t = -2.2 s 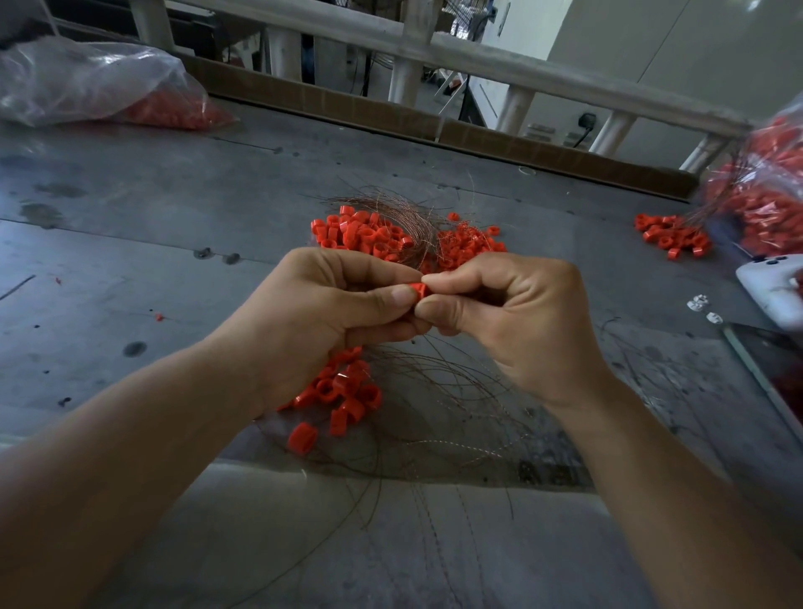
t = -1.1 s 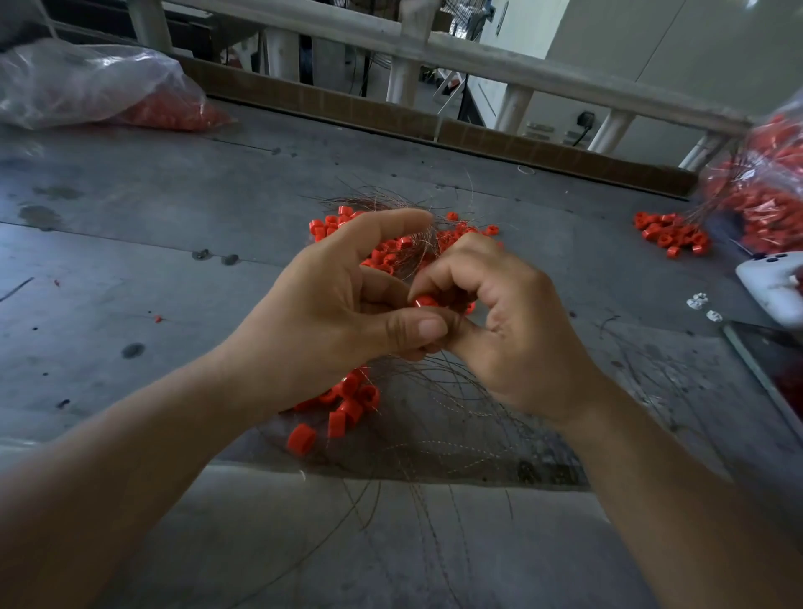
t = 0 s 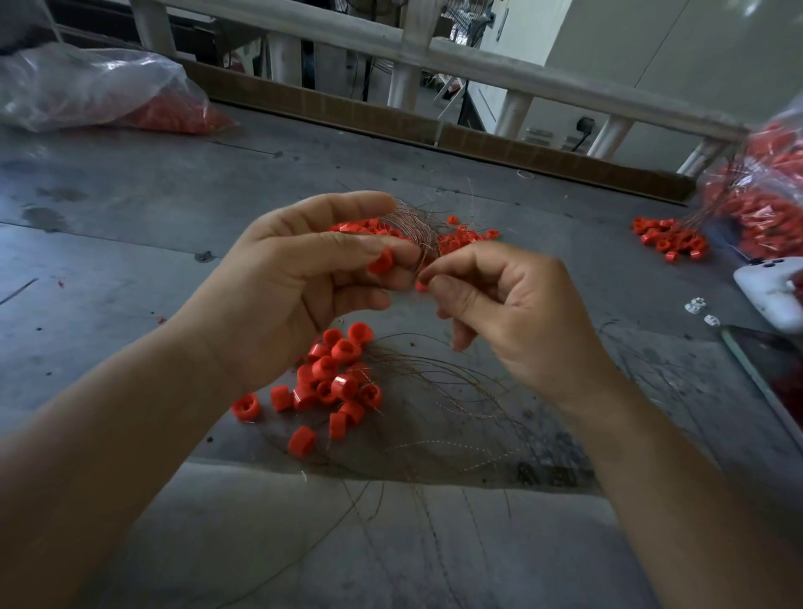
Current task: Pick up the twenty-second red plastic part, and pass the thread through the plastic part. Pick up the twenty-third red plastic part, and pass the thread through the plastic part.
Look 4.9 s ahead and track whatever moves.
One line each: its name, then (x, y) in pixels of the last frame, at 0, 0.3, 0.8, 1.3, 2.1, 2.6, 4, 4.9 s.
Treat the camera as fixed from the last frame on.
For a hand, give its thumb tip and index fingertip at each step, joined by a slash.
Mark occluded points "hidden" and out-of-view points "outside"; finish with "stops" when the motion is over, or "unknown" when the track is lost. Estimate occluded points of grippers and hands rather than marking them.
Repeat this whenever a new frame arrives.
red plastic cap: (380, 261) hidden hidden hidden (268, 328) (268, 328) hidden hidden
red plastic cap: hidden hidden hidden hidden (327, 268) (326, 268) (407, 307) (417, 302)
thin twisted wire: (424, 274) (423, 281) (412, 332) (407, 341) (410, 331) (410, 331) hidden hidden
left hand: (379, 253)/(401, 209) (375, 265)/(380, 244) (369, 321)/(367, 317) (340, 271)/(352, 268) (306, 248)/(330, 229) (328, 267)/(329, 248) (416, 326)/(440, 299) (431, 314)/(449, 289)
right hand: (419, 284)/(413, 279) (428, 285)/(423, 277) (432, 311)/(438, 320) (415, 328)/(430, 335) (442, 285)/(451, 302) (446, 282)/(453, 300) (446, 251)/(430, 238) (423, 276)/(419, 279)

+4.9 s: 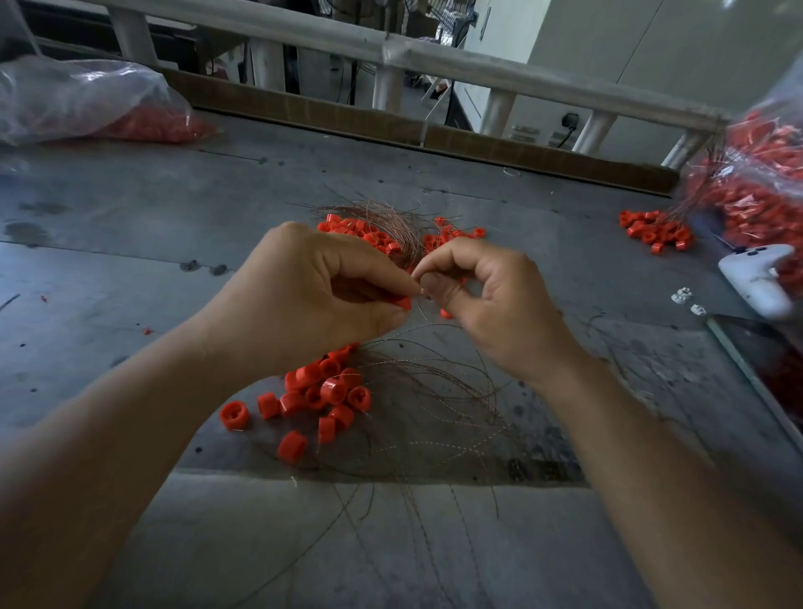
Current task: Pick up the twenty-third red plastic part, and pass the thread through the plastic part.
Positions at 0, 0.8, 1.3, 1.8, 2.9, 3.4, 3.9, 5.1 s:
red plastic cap: (401, 304) (382, 274) (424, 262) (407, 243) (373, 274) (389, 270) (392, 269) (398, 267)
thin twisted wire: (418, 279) (543, 182) (539, 170) (607, 172) (417, 267) (410, 274) (411, 270) (417, 272)
left hand: (416, 316)/(434, 289) (403, 301)/(413, 262) (434, 284)/(446, 269) (406, 246)/(421, 239) (392, 310)/(400, 269) (395, 316)/(409, 255) (393, 307)/(415, 247) (390, 290)/(414, 253)
right hand: (409, 277)/(405, 281) (620, 160)/(624, 154) (549, 188)/(548, 181) (600, 171)/(608, 162) (424, 255)/(414, 263) (415, 266)/(428, 286) (415, 260)/(423, 279) (423, 262)/(431, 284)

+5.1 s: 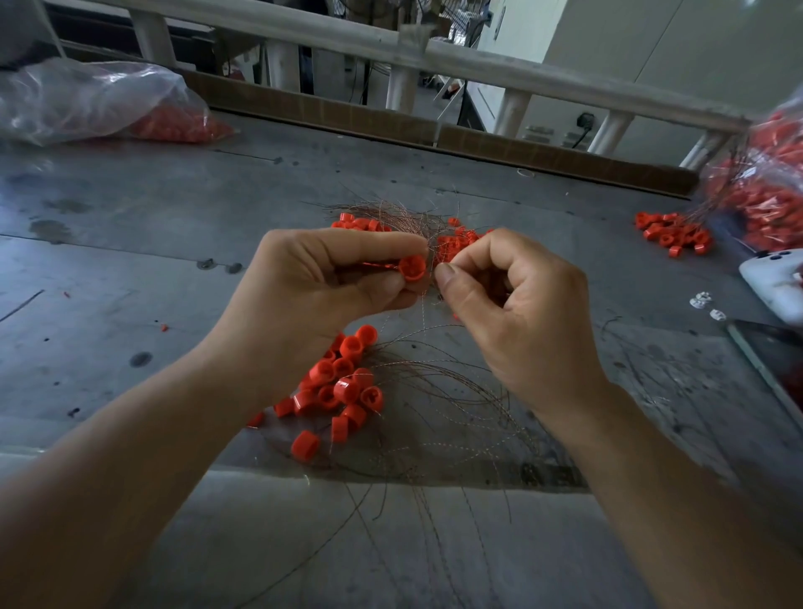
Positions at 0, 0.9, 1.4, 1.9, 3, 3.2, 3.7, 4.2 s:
red plastic cap: (412, 267) (412, 263) (412, 265) (402, 267) (407, 275) (407, 276) (407, 281) (409, 287)
small red plastic insert: hidden hidden hidden hidden (498, 300) (498, 299) (491, 251) (456, 272)
thin twisted wire: (430, 272) (433, 273) (433, 276) (421, 306) (422, 315) (422, 315) (428, 308) (433, 312)
left hand: (403, 290)/(427, 254) (418, 296)/(433, 249) (400, 292)/(432, 263) (391, 290)/(421, 268) (393, 299)/(429, 274) (395, 299)/(431, 274) (394, 302)/(427, 272) (400, 306)/(436, 277)
right hand: (436, 262)/(444, 285) (437, 272)/(433, 286) (430, 275)/(428, 287) (510, 274)/(499, 247) (497, 292)/(496, 284) (498, 291)/(503, 290) (484, 248)/(476, 244) (458, 280)/(441, 259)

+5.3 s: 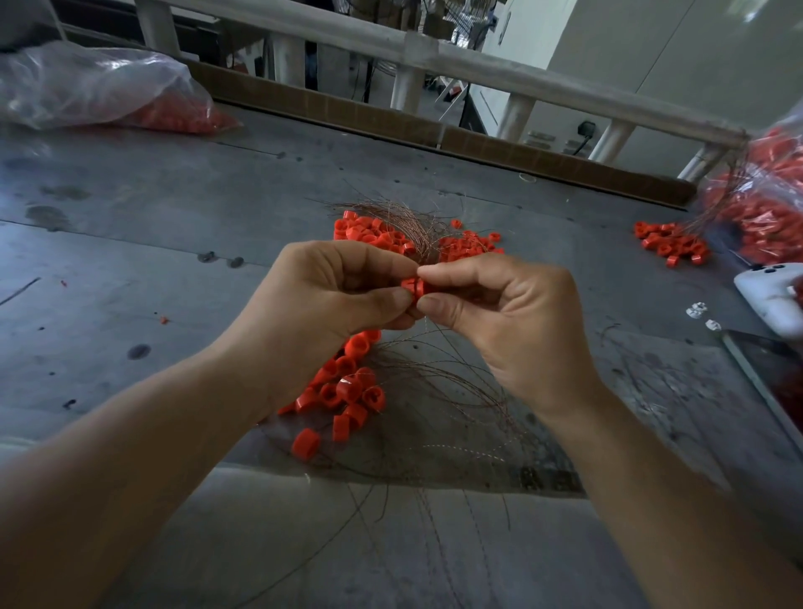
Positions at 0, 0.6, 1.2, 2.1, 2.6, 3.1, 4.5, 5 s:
red plastic cap: (410, 289) (417, 295) (420, 297) (430, 312) (416, 303) (403, 294) hidden hidden
small red plastic insert: (420, 288) (423, 295) (425, 297) (432, 312) hidden hidden hidden hidden
left hand: (411, 310)/(433, 284) (414, 315)/(442, 290) (413, 315)/(441, 293) (421, 317)/(445, 281) (443, 332)/(455, 252) (417, 281)/(432, 248) (373, 296)/(389, 290) (367, 295)/(388, 289)
right hand: (410, 299)/(413, 252) (415, 300)/(423, 251) (414, 303)/(419, 264) (400, 329)/(398, 308) (397, 323)/(407, 325) (395, 312)/(399, 263) (419, 315)/(415, 319) (483, 246)/(483, 257)

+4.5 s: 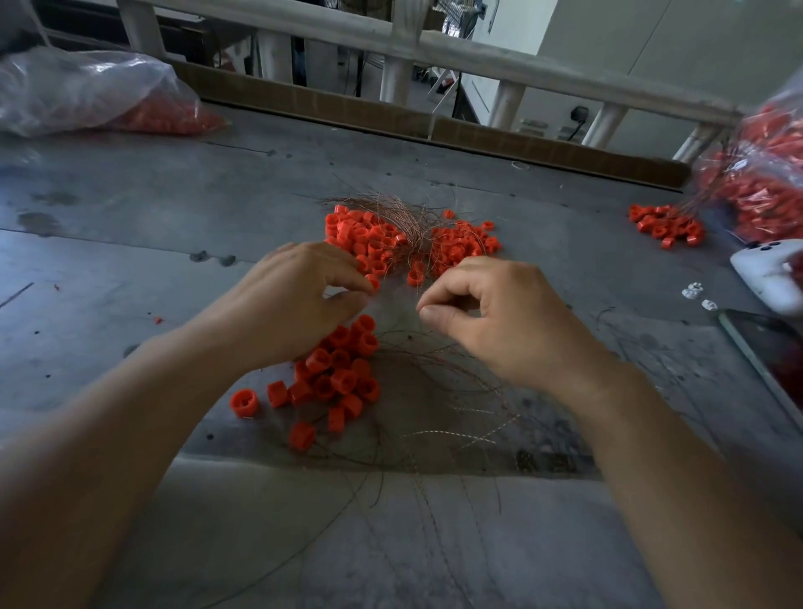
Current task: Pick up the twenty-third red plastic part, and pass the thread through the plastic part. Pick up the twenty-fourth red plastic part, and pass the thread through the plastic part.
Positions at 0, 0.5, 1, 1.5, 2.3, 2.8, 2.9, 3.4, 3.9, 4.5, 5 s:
red plastic cap: hidden (355, 269) (355, 269) (359, 269) (361, 252) (363, 238) (363, 234) (377, 249) (393, 260) (391, 274) (389, 268)
thin twisted wire: hidden hidden hidden hidden hidden (517, 169) (525, 173) (582, 160) (441, 246) (432, 261) (411, 281)
left hand: (367, 289)/(384, 283) (362, 289)/(383, 282) (343, 267)/(330, 265) (357, 261)/(354, 273) (405, 267)/(401, 244) (379, 243)/(379, 222) (381, 259)/(389, 224) (382, 282)/(406, 232) (401, 299)/(413, 250) (411, 314)/(413, 262) (424, 304)/(407, 265)
right hand: (413, 306)/(409, 310) (475, 234)/(474, 245) (470, 244)/(469, 252) (464, 247)/(459, 255) (410, 286)/(401, 255) (515, 195)/(520, 181) (549, 175)/(553, 165) (581, 151)/(591, 130) (437, 250)/(442, 233) (434, 257)/(432, 262) (408, 281)/(410, 284)

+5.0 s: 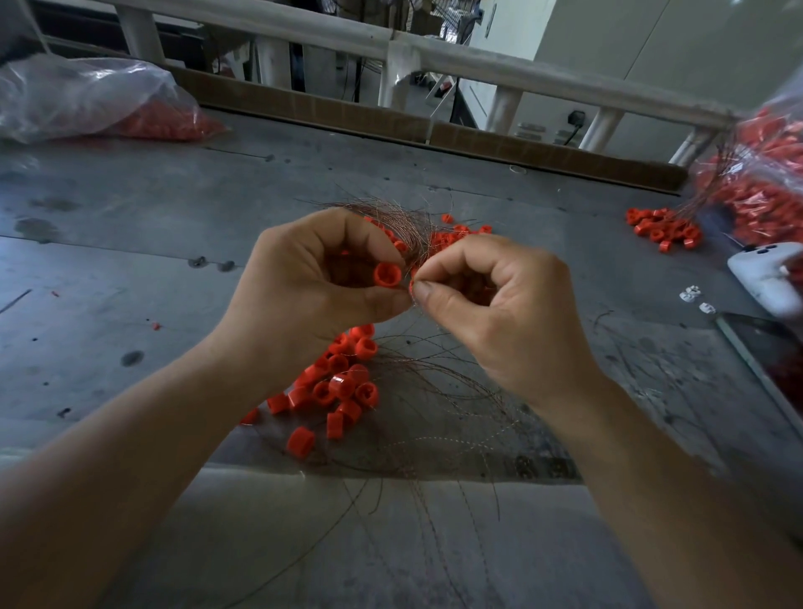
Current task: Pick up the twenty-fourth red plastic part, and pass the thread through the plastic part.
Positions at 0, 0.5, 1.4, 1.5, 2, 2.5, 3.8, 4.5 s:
red plastic cap: (388, 274) (412, 258) (407, 260) (406, 257) (412, 270) (410, 280) (401, 286) (401, 291)
small red plastic insert: hidden hidden hidden hidden hidden (504, 294) (415, 284) (407, 291)
thin twisted wire: (410, 286) (435, 264) (434, 266) (433, 266) (431, 281) (436, 313) (424, 325) (425, 334)
left hand: (423, 309)/(406, 271) (401, 287)/(423, 235) (388, 284)/(419, 238) (383, 282)/(416, 236) (400, 294)/(432, 267) (395, 303)/(434, 278) (398, 305)/(418, 280) (399, 307)/(418, 287)
right hand: (407, 286)/(409, 289) (435, 263)/(436, 272) (437, 263)/(439, 272) (434, 266)/(436, 275) (404, 302)/(408, 294) (501, 271)/(494, 264) (404, 306)/(403, 271) (398, 300)/(401, 250)

